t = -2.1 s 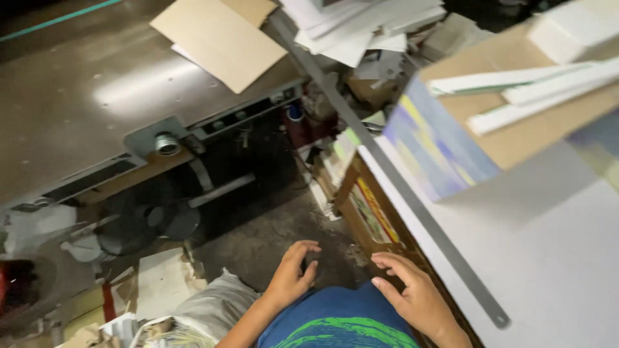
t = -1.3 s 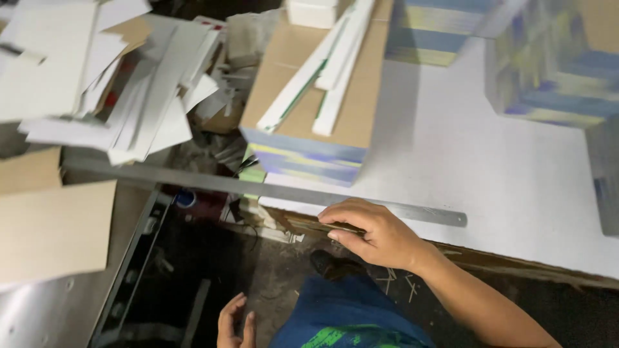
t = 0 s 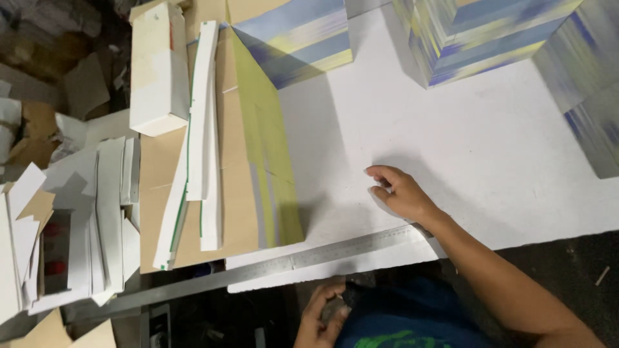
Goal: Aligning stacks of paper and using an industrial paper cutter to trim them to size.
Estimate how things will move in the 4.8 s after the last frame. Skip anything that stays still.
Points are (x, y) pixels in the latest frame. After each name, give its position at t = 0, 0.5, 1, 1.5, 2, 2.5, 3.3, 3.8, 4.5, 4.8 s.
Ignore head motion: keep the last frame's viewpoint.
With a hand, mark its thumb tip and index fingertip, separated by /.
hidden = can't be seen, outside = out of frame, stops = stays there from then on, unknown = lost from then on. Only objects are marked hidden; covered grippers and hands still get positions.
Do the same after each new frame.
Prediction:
left hand: (345, 308)/(345, 290) (365, 168)/(334, 147) (351, 102)/(354, 81) (345, 103)/(346, 85) (340, 107)/(341, 97) (338, 108)/(340, 98) (343, 103)/(343, 90) (350, 100)/(350, 89) (348, 101)/(350, 87) (344, 103)/(341, 90)
right hand: (371, 189)/(367, 173) (398, 155)/(391, 145) (398, 160)/(396, 153) (402, 167)/(401, 160) (401, 176)/(399, 171) (377, 145)/(377, 130) (357, 120)/(359, 98) (359, 111)/(360, 96) (367, 101)/(369, 92) (364, 83)/(356, 89)

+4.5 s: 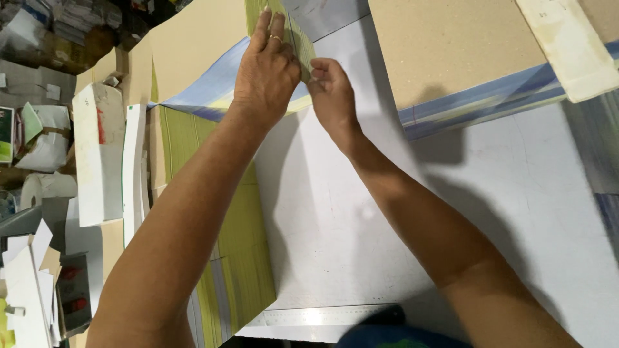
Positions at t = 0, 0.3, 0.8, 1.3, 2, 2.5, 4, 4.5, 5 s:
tan-topped paper stack with yellow and blue edges: (203, 50) (203, 50) (203, 50) (183, 60) (185, 50) (205, 42) outside outside outside
tan-topped paper stack with yellow and blue edges: (218, 102) (218, 102) (218, 102) (198, 104) (203, 86) (240, 81) (270, 339) outside outside
left hand: (282, 80)/(283, 60) (278, 82)/(273, 64) (312, 94)/(319, 52) (284, 174)/(272, 156) (302, 110)/(286, 63) (315, 106)/(296, 66) (317, 328)/(295, 278) outside outside
right hand: (309, 77)/(310, 63) (300, 55)/(293, 59) outside/(303, 13) outside outside (273, 4)/(281, 2) unknown

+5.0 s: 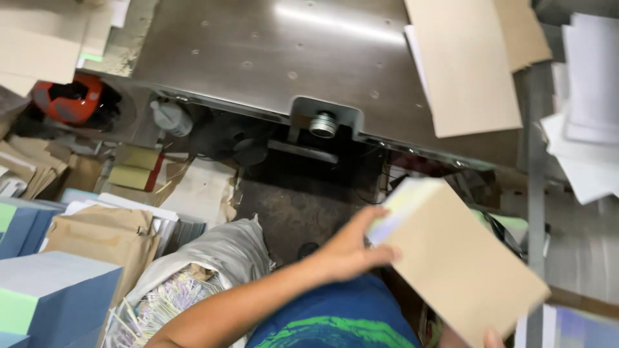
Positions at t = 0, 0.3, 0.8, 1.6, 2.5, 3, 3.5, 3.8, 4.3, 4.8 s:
tan-topped paper stack with yellow and blue edges: (462, 263) (380, 141) (381, 78) (408, 83) (406, 86) (410, 83) (412, 82) (410, 83) (402, 76) (394, 61)
tan-topped paper stack with yellow and blue edges: (440, 253) (373, 144) (371, 87) (390, 130) stops
left hand: (396, 256)/(386, 213) (322, 133)/(322, 110) (343, 48)/(352, 50) (367, 122)/(412, 100) (369, 120)/(412, 97) (374, 115)/(414, 95) (378, 110)/(416, 92) (378, 108)/(415, 91) (367, 119)/(413, 82) (356, 63)/(356, 78)
right hand: (486, 304)/(486, 262) (412, 186)/(420, 163) (388, 126)/(404, 120) (409, 143)/(399, 135) (393, 154)/(388, 148) (396, 157)/(390, 153) (392, 147)/(389, 144) (386, 140)/(384, 136) (430, 113)/(406, 113) (398, 96)/(389, 94)

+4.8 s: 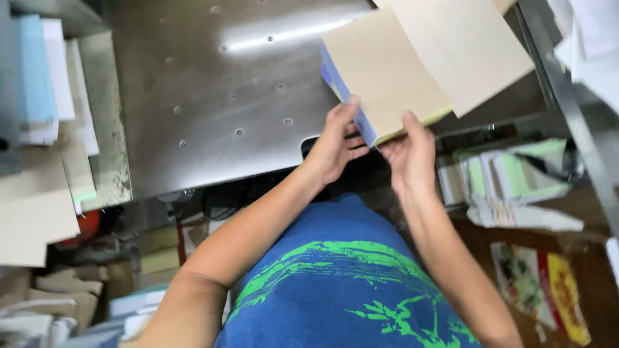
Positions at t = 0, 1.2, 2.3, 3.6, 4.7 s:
tan-topped paper stack with yellow and blue edges: (387, 75) (248, 109) outside outside outside
left hand: (349, 99)/(347, 102) (237, 143)/(224, 122) (211, 148)/(206, 147) (213, 142)/(210, 142) (204, 143)/(198, 141)

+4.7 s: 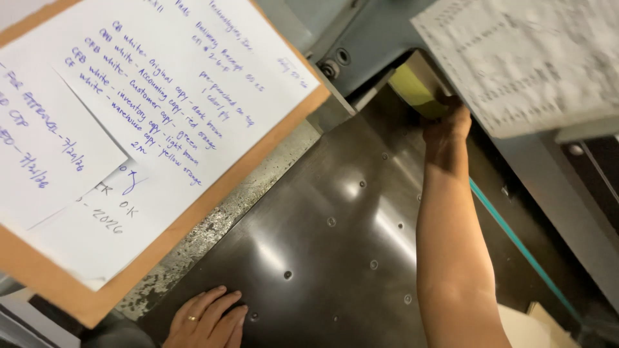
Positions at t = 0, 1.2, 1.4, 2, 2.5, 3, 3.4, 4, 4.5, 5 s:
tan-topped paper stack with yellow and blue edges: (422, 85) (488, 339) (491, 323) (492, 234) (489, 225) (486, 217) (484, 211) (492, 216) hidden hidden
left hand: (242, 321)/(241, 311) (395, 327)/(391, 296) (407, 309)/(401, 281) (483, 214)/(468, 197) (498, 203)/(491, 195) (489, 191)/(483, 189) (488, 189)/(468, 183) (489, 190)/(483, 185) (464, 185)/(458, 178) (457, 179)/(450, 171)
right hand: (451, 96)/(448, 91) (432, 340)/(435, 316) (439, 327)/(443, 304) (505, 243)/(499, 237) (516, 232)/(511, 225) (526, 265)/(529, 256) outside (533, 284)/(545, 278) (507, 219)/(506, 215) (495, 212)/(499, 209)

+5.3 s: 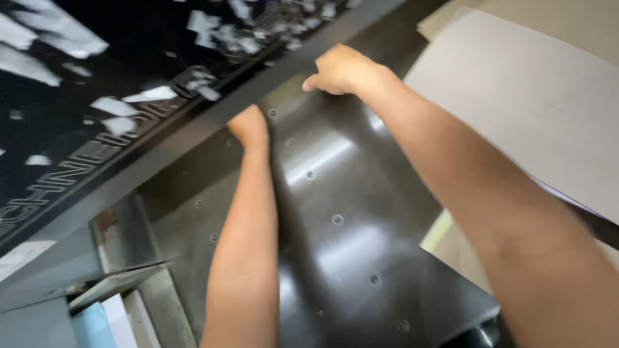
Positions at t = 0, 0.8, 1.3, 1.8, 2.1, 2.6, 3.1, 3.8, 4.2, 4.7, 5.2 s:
tan-topped paper stack with yellow and blue edges: (462, 249) (462, 249) (459, 254) (453, 282) (463, 291) outside outside outside outside (275, 254) (144, 217)
left hand: (246, 97)/(243, 97) outside outside/(502, 329) outside outside/(471, 343) outside outside outside outside outside outside
right hand: (306, 81)/(308, 61) outside outside/(608, 278) outside/(611, 328) outside outside outside outside outside (312, 265)/(308, 252) (165, 222)/(168, 217)

